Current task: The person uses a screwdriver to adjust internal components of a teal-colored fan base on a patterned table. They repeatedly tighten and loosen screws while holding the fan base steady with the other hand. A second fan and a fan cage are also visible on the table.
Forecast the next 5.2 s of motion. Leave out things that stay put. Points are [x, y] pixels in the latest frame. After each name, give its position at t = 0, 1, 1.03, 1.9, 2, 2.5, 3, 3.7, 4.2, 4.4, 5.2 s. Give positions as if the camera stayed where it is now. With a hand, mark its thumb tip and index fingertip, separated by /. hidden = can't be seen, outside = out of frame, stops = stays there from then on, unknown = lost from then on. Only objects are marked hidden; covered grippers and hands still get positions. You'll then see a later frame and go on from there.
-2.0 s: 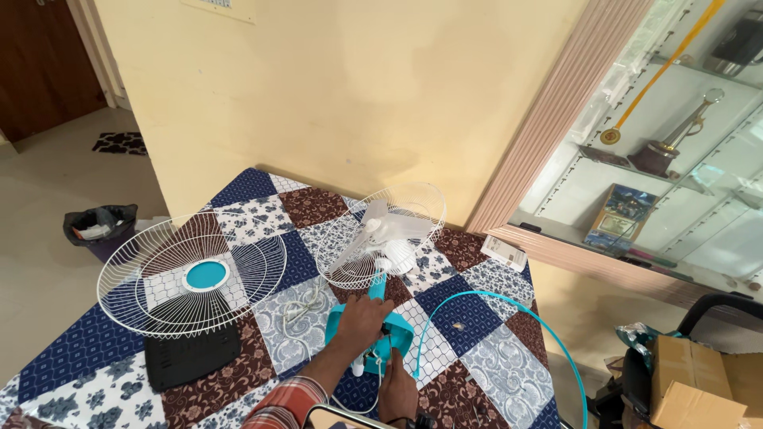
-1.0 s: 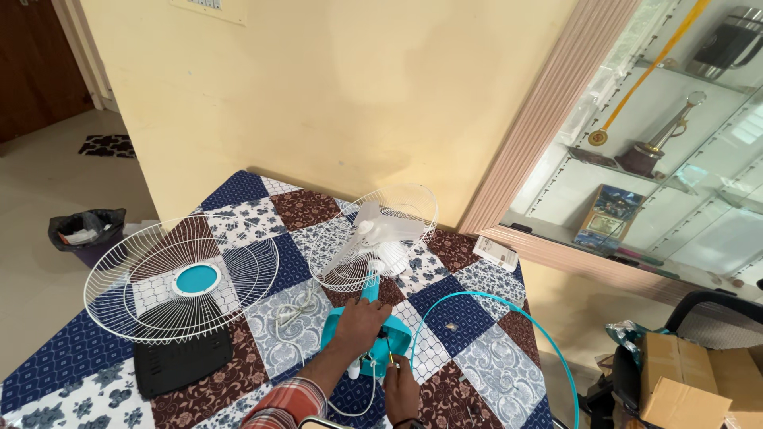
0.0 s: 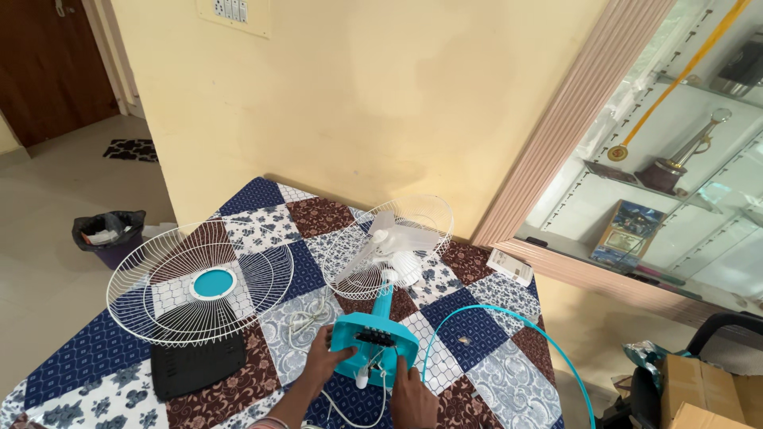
yellow-handled screwdriver: [398, 357] [404, 367] [404, 367] [403, 366] [402, 367] [410, 385] [415, 381] [414, 372] stops
left hand: [357, 349]/[340, 328] [369, 344]/[355, 324] [368, 344]/[355, 326] stops
right hand: [402, 379]/[404, 356] [405, 364]/[403, 362] [405, 364]/[400, 363] [401, 363]/[402, 371] [402, 364]/[401, 372] [417, 374]/[402, 369] [420, 393]/[421, 385] [421, 389]/[420, 379] [417, 389]/[422, 382] stops

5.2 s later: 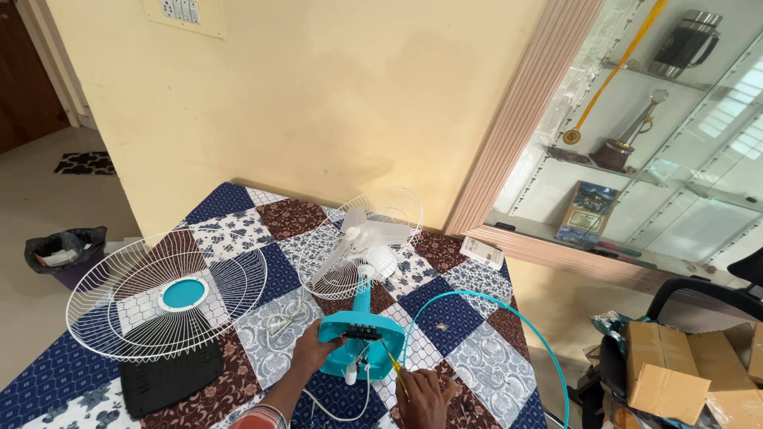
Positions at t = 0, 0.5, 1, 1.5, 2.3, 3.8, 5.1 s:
yellow-handled screwdriver: [396, 366] [397, 366] [392, 358] [388, 350] [386, 377] [356, 364] [348, 365]
left hand: [347, 340]/[335, 329] [348, 340]/[334, 330] [358, 337]/[352, 283] [368, 345]/[367, 314] [342, 348]/[353, 303] [338, 337]/[341, 313] [337, 337]/[340, 314]
right hand: [397, 381]/[401, 370] [397, 377]/[403, 367] [392, 367]/[397, 374] [391, 362]/[395, 348] [387, 381]/[389, 372] [355, 369]/[360, 357] [351, 371]/[352, 364]

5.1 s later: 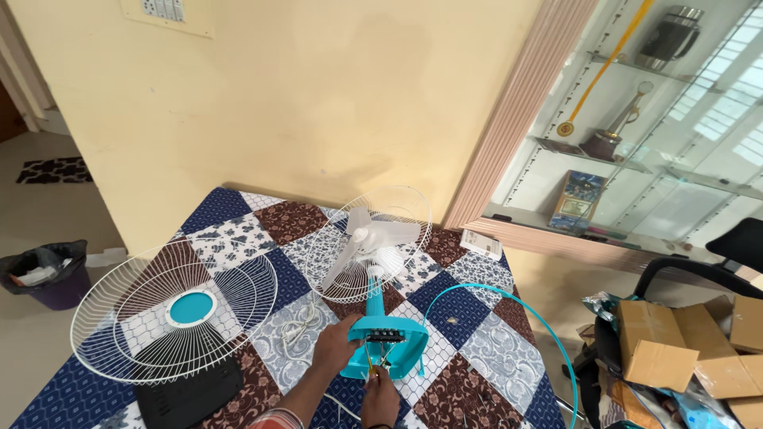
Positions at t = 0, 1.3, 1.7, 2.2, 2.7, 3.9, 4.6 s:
left hand: [363, 343]/[363, 319] [361, 343]/[362, 321] [362, 345]/[364, 322] [360, 342]/[364, 323] [356, 344]/[363, 322] [361, 342]/[363, 322] [346, 345]/[361, 323]

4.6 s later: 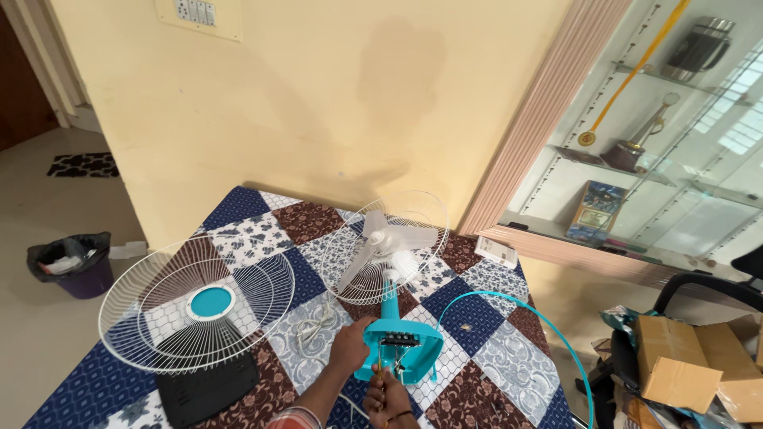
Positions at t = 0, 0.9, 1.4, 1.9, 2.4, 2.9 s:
right hand: [389, 365]/[373, 367] [390, 366]/[394, 365] [385, 367]/[384, 364] [378, 370]/[386, 368] [386, 363]/[387, 363] [383, 368]/[369, 369]

